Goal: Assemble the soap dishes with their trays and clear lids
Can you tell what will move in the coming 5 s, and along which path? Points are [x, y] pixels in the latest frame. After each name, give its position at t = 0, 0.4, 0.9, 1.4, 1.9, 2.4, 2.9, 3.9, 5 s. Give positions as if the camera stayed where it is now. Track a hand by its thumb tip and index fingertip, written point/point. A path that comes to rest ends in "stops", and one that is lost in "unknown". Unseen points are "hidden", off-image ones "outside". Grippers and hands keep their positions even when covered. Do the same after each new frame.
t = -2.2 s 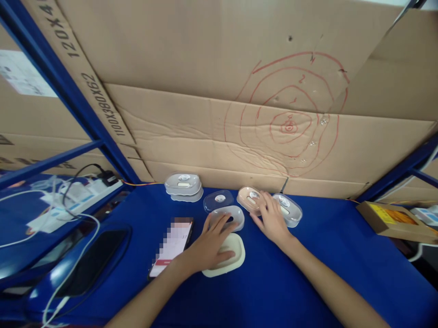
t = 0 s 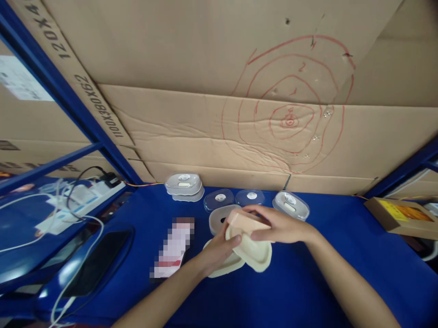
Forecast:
cream soap dish base: [253, 251] [249, 264] [240, 233] [257, 253] [263, 250] stops
peach slotted soap tray: [247, 223] [258, 215] [259, 211] stops
cream soap dish base: [290, 208] [290, 208] [290, 208] [290, 208] [289, 206] [266, 226] [263, 248] [258, 244] [258, 245]
gray slotted soap tray: [291, 207] [291, 207] [291, 207] [291, 207] [288, 204] [266, 224] [264, 247] [254, 244] [258, 242]
clear lid with sticker: [292, 201] [292, 201] [292, 201] [292, 201] [289, 200] [271, 216] [268, 214] [283, 197] [283, 197]
left hand: [240, 236]/[243, 215] [249, 253]/[249, 228] [240, 230]/[232, 219] [253, 260]/[258, 239] [245, 244]/[247, 223] [247, 254]/[239, 213] [255, 266]/[254, 229] [250, 260]/[248, 225] [252, 256]/[252, 227]
right hand: [251, 235]/[241, 209] [266, 234]/[255, 219] [247, 264]/[239, 219] [291, 283]/[259, 251] [286, 210]/[289, 198] [281, 230]/[279, 212] [284, 226]/[279, 211] [256, 273]/[250, 237] [265, 261]/[263, 236]

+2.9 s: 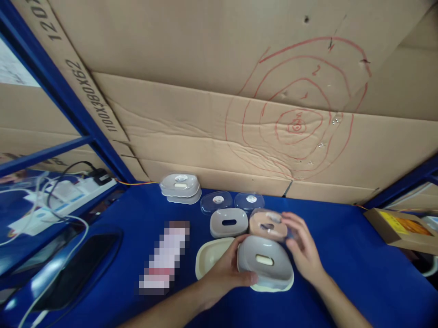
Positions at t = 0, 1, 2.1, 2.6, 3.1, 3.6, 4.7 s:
cream soap dish base: [264, 261] [258, 257] [259, 258] [256, 251] [259, 258] [262, 267] [323, 280]
gray slotted soap tray: [265, 260] [255, 257] [259, 255] [284, 236] [300, 231] stops
clear lid with sticker: [270, 222] [284, 205] stops
left hand: [256, 282]/[253, 237] [251, 276]/[247, 233] [252, 271]/[252, 236] [248, 259]/[246, 231] [251, 279]/[252, 234] [257, 304]/[255, 242] [217, 228]/[212, 249]
right hand: [286, 236]/[281, 220] [255, 288]/[250, 247] [266, 276]/[263, 246] [282, 252]/[288, 229] [303, 248]/[295, 223] [265, 297]/[255, 247] unknown

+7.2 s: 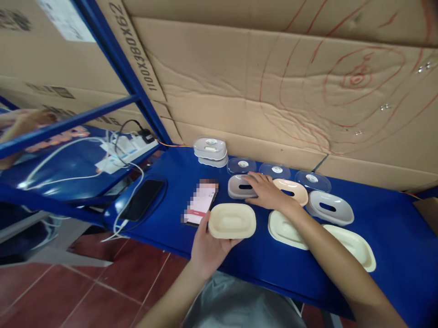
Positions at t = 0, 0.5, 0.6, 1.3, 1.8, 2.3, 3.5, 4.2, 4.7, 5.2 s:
cream soap dish base: [232, 221] [233, 220] [233, 220] [237, 226] [236, 221] [238, 229] hidden [242, 174] stops
gray slotted soap tray: [242, 187] [229, 219] [229, 219] [237, 227] [236, 224] [237, 229] [240, 178] [242, 174] stops
clear lid with sticker: [242, 165] [242, 165] [242, 165] [240, 175] [237, 213] [237, 223] [240, 173] [242, 169] stops
cream soap dish base: [285, 230] [285, 230] [285, 230] [285, 230] [285, 230] [285, 230] [285, 230] [287, 226] [260, 236] [254, 237]
peach slotted soap tray: [291, 191] [291, 191] [291, 191] [291, 191] [291, 191] [291, 191] [291, 191] [291, 191] [291, 191] [266, 214]
left hand: [212, 212]/[229, 207] [212, 211]/[231, 209] [213, 211]/[231, 209] [221, 216]/[236, 214] [216, 212]/[236, 211] [222, 221]/[238, 218] [227, 219]/[241, 208] [232, 224]/[246, 216] [238, 222]/[256, 224] [235, 220]/[254, 219]
right hand: [246, 200]/[241, 178] [236, 244]/[224, 205] [235, 245]/[221, 206] [239, 196]/[234, 172] [239, 233]/[234, 196] [237, 254]/[236, 214] [238, 188]/[239, 165] [283, 242]/[273, 216] [267, 219]/[261, 199] [269, 235]/[268, 219]

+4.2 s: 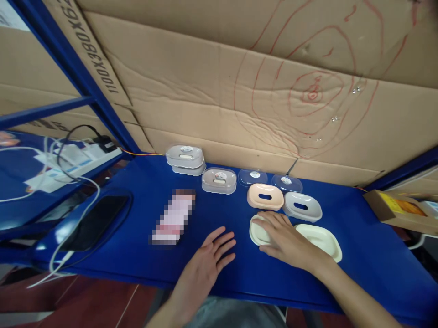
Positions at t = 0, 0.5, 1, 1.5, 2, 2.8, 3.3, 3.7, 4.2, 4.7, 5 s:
cream soap dish base: [265, 231] [239, 246] [232, 249] [229, 241] [233, 244] [236, 244] [237, 246] [242, 246] [253, 188] stops
peach slotted soap tray: [266, 197] [266, 197] [245, 221] [228, 240] [234, 244] [236, 247] [235, 248] [242, 247] [251, 187] stops
clear lid with sticker: [253, 177] [253, 177] [253, 177] [253, 177] [253, 177] [239, 237] [237, 241] [244, 239] [253, 183] stops
cream soap dish base: [321, 241] [321, 241] [321, 241] [321, 241] [321, 241] [321, 241] [321, 241] [321, 241] [321, 241] [309, 241] [275, 234]
left hand: [210, 236]/[226, 226] [218, 233]/[236, 233] [213, 232]/[234, 227] [210, 230]/[234, 227] [212, 234]/[231, 229] [212, 233]/[236, 232] [216, 233]/[239, 235] [219, 236]/[239, 235] [223, 244]/[237, 244] [224, 244]/[237, 242] [223, 242]/[242, 234]
right hand: [263, 247]/[253, 221] [247, 226]/[240, 206] [249, 243]/[248, 226] [235, 267]/[226, 245] [246, 231]/[236, 214] [249, 262]/[235, 224] [240, 274]/[227, 230] [248, 267]/[236, 224] [255, 199]/[253, 180] [317, 268]/[307, 235] [280, 252]/[271, 241]

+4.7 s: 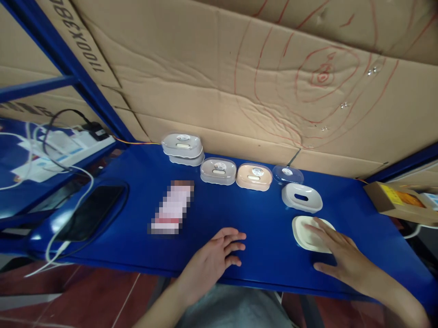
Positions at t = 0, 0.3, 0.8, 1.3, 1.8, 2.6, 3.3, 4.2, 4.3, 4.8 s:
cream soap dish base: [311, 233] [278, 226] [247, 238] [244, 238] [243, 235] [247, 235] [248, 216] [247, 198] stops
gray slotted soap tray: [302, 198] [302, 198] [302, 198] [280, 204] [243, 235] [246, 236] [246, 217] [245, 202] [245, 201] [245, 197]
clear lid with sticker: [288, 174] [288, 174] [288, 174] [288, 174] [288, 174] [278, 216] [273, 202] [250, 218] [248, 217] [252, 216]
left hand: [224, 236]/[237, 234] [223, 233]/[242, 225] [216, 225]/[240, 226] [222, 227]/[237, 219] [220, 227]/[234, 222] [224, 227]/[236, 224] [237, 203]/[238, 204] [246, 221]/[243, 199] [245, 220]/[242, 199] [232, 194]/[244, 196]
right hand: [315, 258]/[307, 226] [280, 242]/[271, 233] [251, 276]/[238, 249] [273, 220]/[269, 205] [279, 191]/[279, 175] [265, 215]/[266, 193] [266, 213]/[269, 195] [246, 240]/[253, 207] [246, 242]/[251, 209] [255, 245]/[255, 212]

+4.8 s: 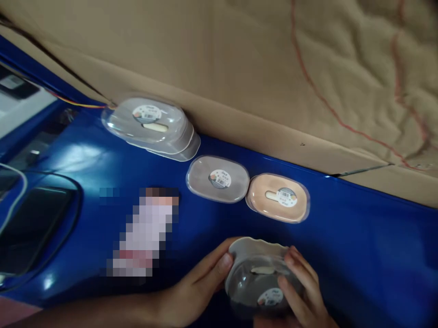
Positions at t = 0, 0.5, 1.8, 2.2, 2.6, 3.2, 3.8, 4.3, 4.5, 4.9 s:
cream soap dish base: hidden hidden hidden hidden hidden hidden [262, 302] [250, 292] [254, 301] [249, 302]
gray slotted soap tray: [218, 180] [218, 180] [218, 180] [218, 180] [218, 180] [217, 195] [255, 288] [243, 287] [249, 299] [248, 297]
clear lid with sticker: [218, 179] [218, 179] [218, 179] [218, 179] [218, 179] [218, 195] [260, 274] [237, 230] [237, 226] [237, 226]
cream soap dish base: [262, 270] [258, 268] [261, 274] [261, 279] [332, 227] stops
gray slotted soap tray: [257, 268] [254, 267] [254, 275] [255, 279] [330, 226] [333, 227] [336, 227] stops
clear lid with sticker: [261, 289] [260, 292] [265, 290] [265, 301] [349, 236] [340, 226] stops
left hand: [233, 253]/[254, 244] [229, 246]/[247, 247] [233, 269]/[254, 250] [236, 297]/[258, 252] [226, 283]/[236, 241] [207, 214]/[212, 192] [243, 306]/[259, 264] [226, 245]/[234, 213] outside/[265, 273] outside/[255, 275]
right hand: [259, 314]/[269, 281] [267, 313]/[264, 294] outside/[279, 274] [256, 326]/[273, 283] [313, 246]/[361, 228] [320, 248]/[348, 222] [257, 319]/[271, 263] [255, 321]/[247, 285] outside/[253, 283] outside/[258, 278]

